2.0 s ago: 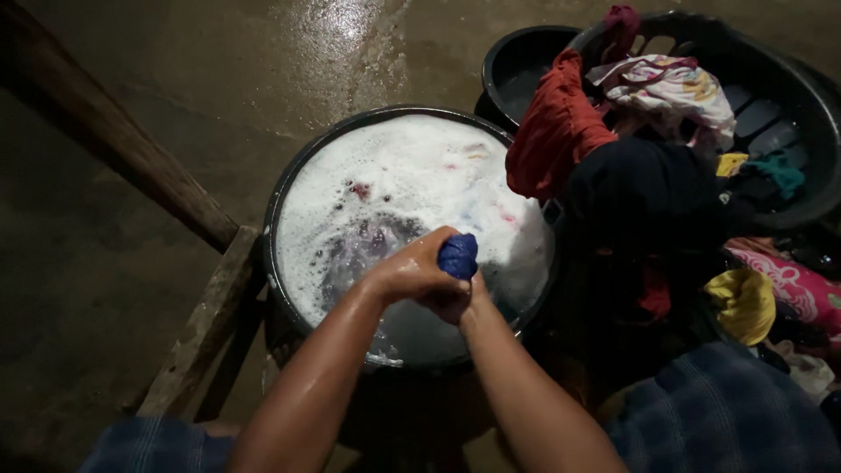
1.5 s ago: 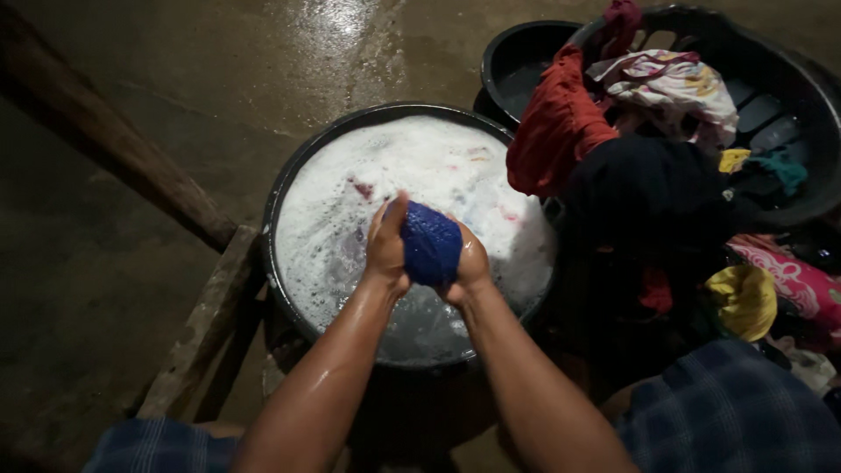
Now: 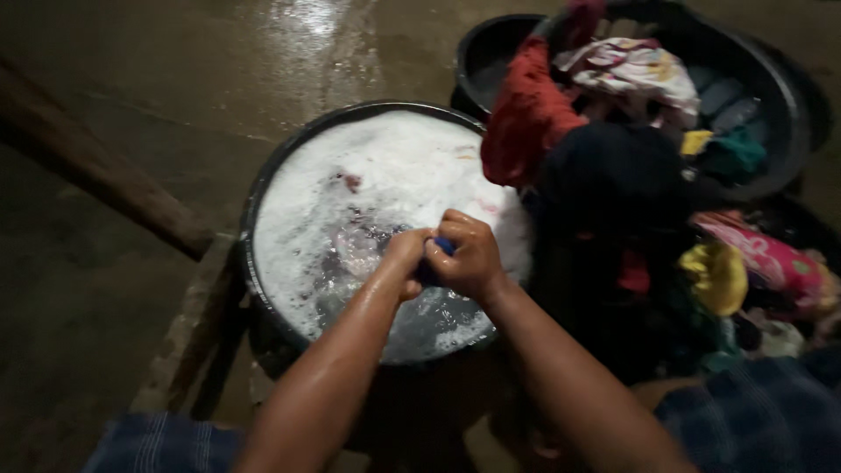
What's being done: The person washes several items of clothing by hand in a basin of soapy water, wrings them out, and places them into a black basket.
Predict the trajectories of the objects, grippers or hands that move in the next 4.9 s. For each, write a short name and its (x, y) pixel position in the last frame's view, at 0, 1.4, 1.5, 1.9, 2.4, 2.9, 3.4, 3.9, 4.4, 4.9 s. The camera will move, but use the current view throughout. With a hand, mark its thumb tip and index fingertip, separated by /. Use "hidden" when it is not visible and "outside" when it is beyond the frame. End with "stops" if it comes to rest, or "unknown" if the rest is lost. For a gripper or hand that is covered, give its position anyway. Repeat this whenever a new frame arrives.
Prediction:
light blue patterned cloth: hidden hidden hidden hidden (393, 209) (396, 281) (389, 251) (401, 233) (392, 247) (388, 248)
left hand: (433, 230)/(445, 239) (408, 259)/(409, 262) (398, 260)/(400, 262) (383, 282)/(386, 271) (374, 226)/(401, 247) (392, 298)/(392, 281) (410, 298)/(400, 254) (426, 259)/(412, 210) (371, 202)/(386, 207) (425, 233)/(428, 215)
right hand: (431, 247)/(445, 247) (452, 261)/(474, 221) (449, 273)/(467, 239) (419, 321)/(425, 311) (427, 187)/(430, 160) (415, 317)/(407, 303) (407, 241)/(402, 233) (442, 206)/(415, 227) (443, 209)/(426, 214) (424, 206)/(395, 217)

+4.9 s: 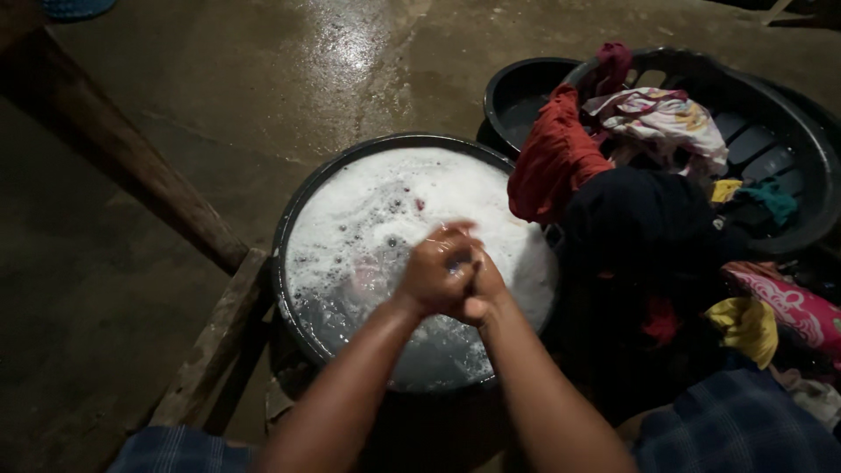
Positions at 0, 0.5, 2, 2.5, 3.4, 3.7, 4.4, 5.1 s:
light blue patterned cloth: (456, 264) (447, 262) (758, 358) stops
maroon cloth: hidden hidden hidden hidden (412, 316) (414, 262) (419, 313) (430, 251)
left hand: (466, 257)/(471, 240) (417, 225)/(422, 215) (547, 273)/(550, 287) (398, 286)/(402, 292) (390, 288)/(388, 301) (382, 251)/(414, 265) (410, 333)/(395, 304) (380, 259)/(403, 265)
right hand: (463, 232)/(433, 240) (443, 245)/(452, 257) (554, 286)/(558, 271) (426, 285)/(442, 247) (419, 314)/(417, 309) (435, 246)/(434, 235) (431, 336)/(427, 328) (473, 214)/(459, 192)

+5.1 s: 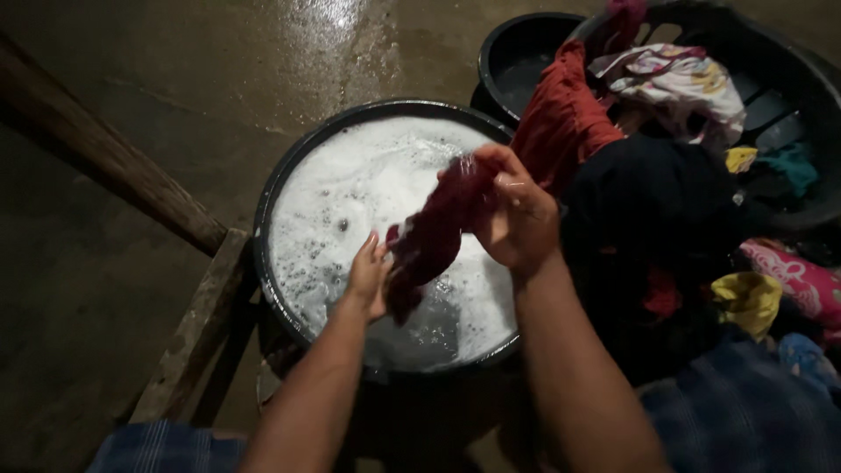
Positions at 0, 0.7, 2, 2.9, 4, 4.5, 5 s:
maroon cloth: (436, 230) (418, 301) (373, 283) (429, 286) (424, 293) (413, 294) (418, 280)
left hand: (380, 237)/(406, 240) (406, 240)/(426, 244) (369, 263)/(392, 272) (393, 270)/(383, 278) (413, 263)/(429, 267) (403, 264)/(412, 267) (400, 326)/(382, 279)
right hand: (488, 193)/(471, 166) (411, 238)/(414, 250) (359, 299)/(365, 294) (478, 251)/(488, 266) (426, 259)/(426, 271) (424, 264)/(429, 274) (459, 303)/(460, 275)

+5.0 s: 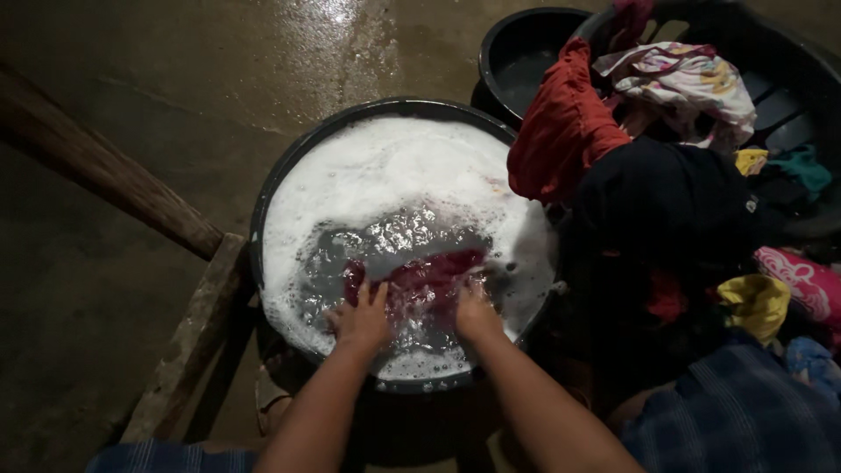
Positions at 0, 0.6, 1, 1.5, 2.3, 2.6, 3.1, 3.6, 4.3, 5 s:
maroon cloth: (420, 279) (439, 223) (481, 263) (440, 242) (444, 241) (424, 253) (452, 256) (438, 268) (624, 264) hidden
left hand: (402, 326)/(383, 279) (412, 253)/(416, 234) (488, 295)/(486, 245) (414, 193)/(421, 194) (406, 216)/(424, 223) (393, 210)/(408, 221) (439, 217)/(446, 193) (427, 244)/(432, 235) (559, 219)/(568, 228) (438, 239)/(444, 245)
right hand: (462, 301)/(462, 273) (473, 184)/(467, 186) (462, 236)/(434, 249) (461, 205)/(427, 202) (440, 227)/(453, 239) (434, 225)/(437, 231) (449, 222)/(437, 226) (441, 243)/(464, 254) (607, 253)/(611, 246) (474, 237)/(488, 207)

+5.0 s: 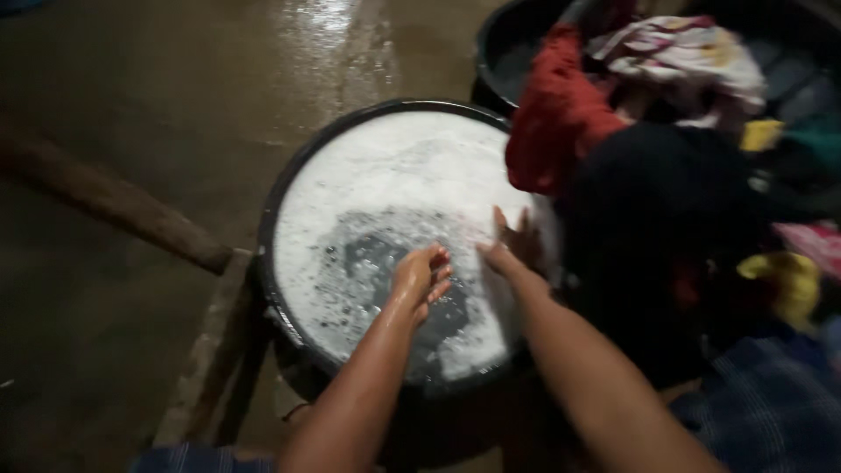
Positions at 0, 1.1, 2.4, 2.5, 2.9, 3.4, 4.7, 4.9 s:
white floral cloth: hidden (435, 249) (425, 285) (396, 278) (424, 285) (415, 300) (391, 290) (404, 298)
left hand: (435, 247)/(442, 252) (372, 219)/(413, 223) (434, 273)/(431, 271) (416, 263)/(421, 263) (386, 275)/(369, 268) (378, 308)/(364, 308) (393, 324)/(375, 286) (396, 341)/(388, 318)
right hand: (474, 241)/(487, 210) (443, 217)/(439, 201) (430, 255)/(438, 265) (408, 265)/(411, 280) (458, 262)/(484, 257) (457, 322)/(479, 294) (426, 314)/(432, 303) (434, 336)/(430, 328)

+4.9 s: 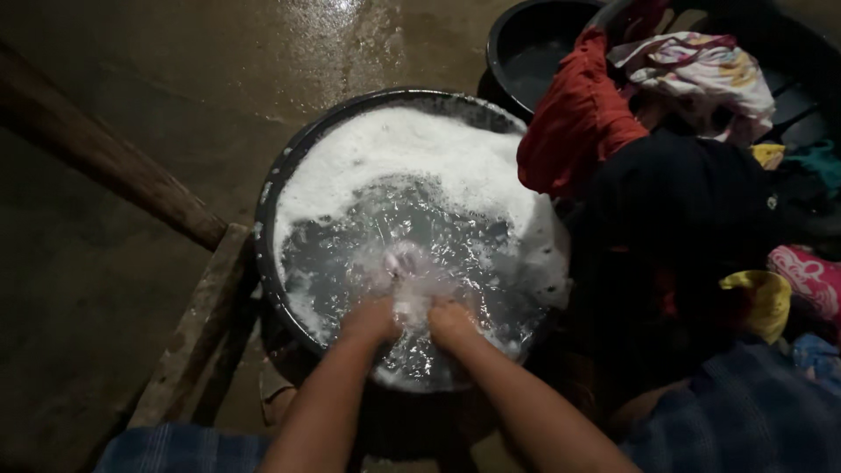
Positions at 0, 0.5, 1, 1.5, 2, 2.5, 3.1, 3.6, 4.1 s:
white floral cloth: (409, 285) (423, 256) (451, 202) (454, 220) (444, 237) (453, 233) (439, 244) (433, 250) (486, 265)
left hand: (400, 328)/(392, 305) (432, 282)/(424, 238) (474, 241)/(462, 192) (409, 177)/(427, 175) (429, 202)/(423, 190) (423, 202)/(430, 183) (427, 221)/(420, 203) (404, 222)/(410, 215) (477, 224)/(479, 233)
right hand: (435, 326)/(431, 318) (431, 237)/(427, 235) (495, 203)/(472, 207) (484, 201)/(463, 200) (468, 205)/(443, 211) (480, 205)/(479, 209) (470, 206)/(437, 214) (441, 239)/(438, 240) (494, 246)/(486, 248)

